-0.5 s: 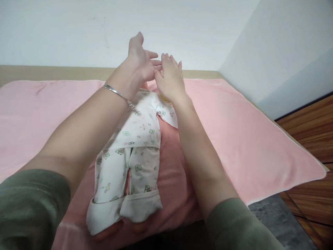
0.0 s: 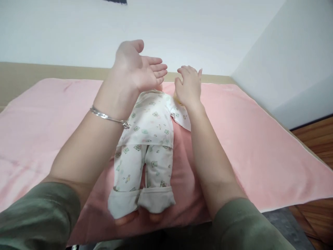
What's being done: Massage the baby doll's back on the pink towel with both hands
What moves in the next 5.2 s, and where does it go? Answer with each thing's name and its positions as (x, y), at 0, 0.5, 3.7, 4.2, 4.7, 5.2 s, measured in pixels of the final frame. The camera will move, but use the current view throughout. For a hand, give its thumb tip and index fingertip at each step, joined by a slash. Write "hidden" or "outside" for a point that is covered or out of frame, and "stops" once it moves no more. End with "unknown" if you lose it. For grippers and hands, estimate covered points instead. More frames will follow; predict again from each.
left hand: (140, 47)/(166, 65) (82, 33)/(115, 47) unknown

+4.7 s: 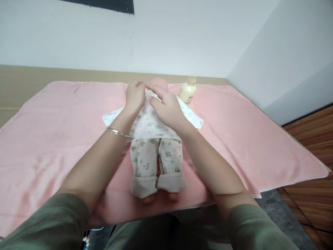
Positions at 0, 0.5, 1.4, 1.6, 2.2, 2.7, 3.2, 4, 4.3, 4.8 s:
left hand: (144, 83)/(148, 86) (148, 100)/(153, 94) (148, 100)/(153, 96) (148, 100)/(152, 95) (152, 101)/(154, 97) (152, 100)/(151, 94) (150, 97)/(153, 94) (156, 101)/(157, 99) (153, 100)/(157, 98) (154, 100)/(154, 98)

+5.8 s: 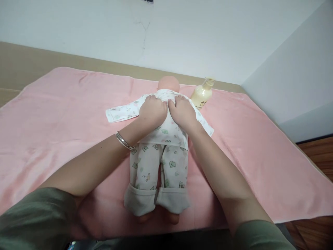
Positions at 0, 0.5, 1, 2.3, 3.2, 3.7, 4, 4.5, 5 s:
left hand: (163, 102)/(161, 109) (167, 103)/(164, 107) (161, 98)/(163, 99) (163, 98)/(164, 98) (165, 102)/(162, 106) (159, 98)/(161, 103) (164, 104)/(163, 109) (159, 99)/(163, 98) (160, 98)/(163, 94)
right hand: (170, 98)/(172, 101) (172, 96)/(171, 104) (170, 103)/(168, 110) (169, 106)/(165, 107) (171, 99)/(170, 106) (167, 105)/(167, 103) (170, 99)/(169, 99) (169, 104)/(168, 109) (171, 98)/(169, 90)

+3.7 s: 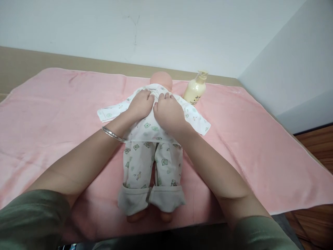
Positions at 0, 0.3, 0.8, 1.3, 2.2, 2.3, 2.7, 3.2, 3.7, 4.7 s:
left hand: (151, 94)/(154, 100) (156, 100)/(156, 106) (151, 96)/(155, 95) (152, 95)/(155, 91) (152, 95)/(156, 90) (152, 95)/(156, 90) (152, 96)/(156, 90) (151, 97)/(155, 92) (151, 97)/(155, 91) (177, 49)/(191, 57)
right hand: (159, 101)/(160, 100) (162, 95)/(162, 95) (160, 100)/(161, 106) (162, 94)/(160, 85) (162, 92)/(160, 81) (160, 95)/(158, 85) (158, 94)/(156, 83) (157, 93)/(155, 98) (157, 93)/(153, 96) (191, 62)/(194, 59)

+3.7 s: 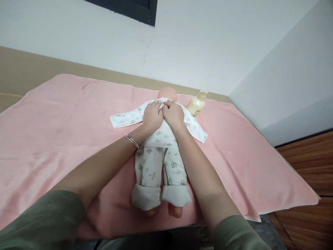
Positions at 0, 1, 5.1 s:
left hand: (160, 108)/(162, 103) (184, 73)/(194, 79) unknown
right hand: (166, 106)/(161, 107) (196, 85)/(196, 81) unknown

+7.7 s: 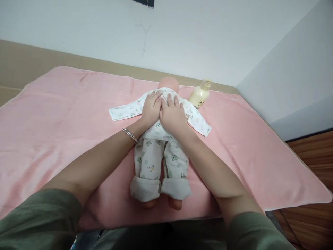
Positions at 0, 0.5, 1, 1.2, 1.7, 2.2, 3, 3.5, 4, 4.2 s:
left hand: (159, 96)/(164, 94) (157, 96)/(163, 95) (162, 98)/(162, 91) (161, 96)/(163, 92) (165, 102)/(169, 95) (164, 102)/(165, 93) (161, 98)/(164, 92) (161, 98)/(165, 92) (162, 98)/(162, 100) (162, 98)/(163, 100)
right hand: (163, 107)/(164, 96) (163, 108)/(163, 98) (168, 101)/(174, 93) (164, 106)/(170, 95) (169, 100)/(173, 94) (170, 100)/(172, 91) (166, 100)/(171, 91) (165, 100)/(170, 92) (168, 101)/(167, 101) (168, 101)/(167, 101)

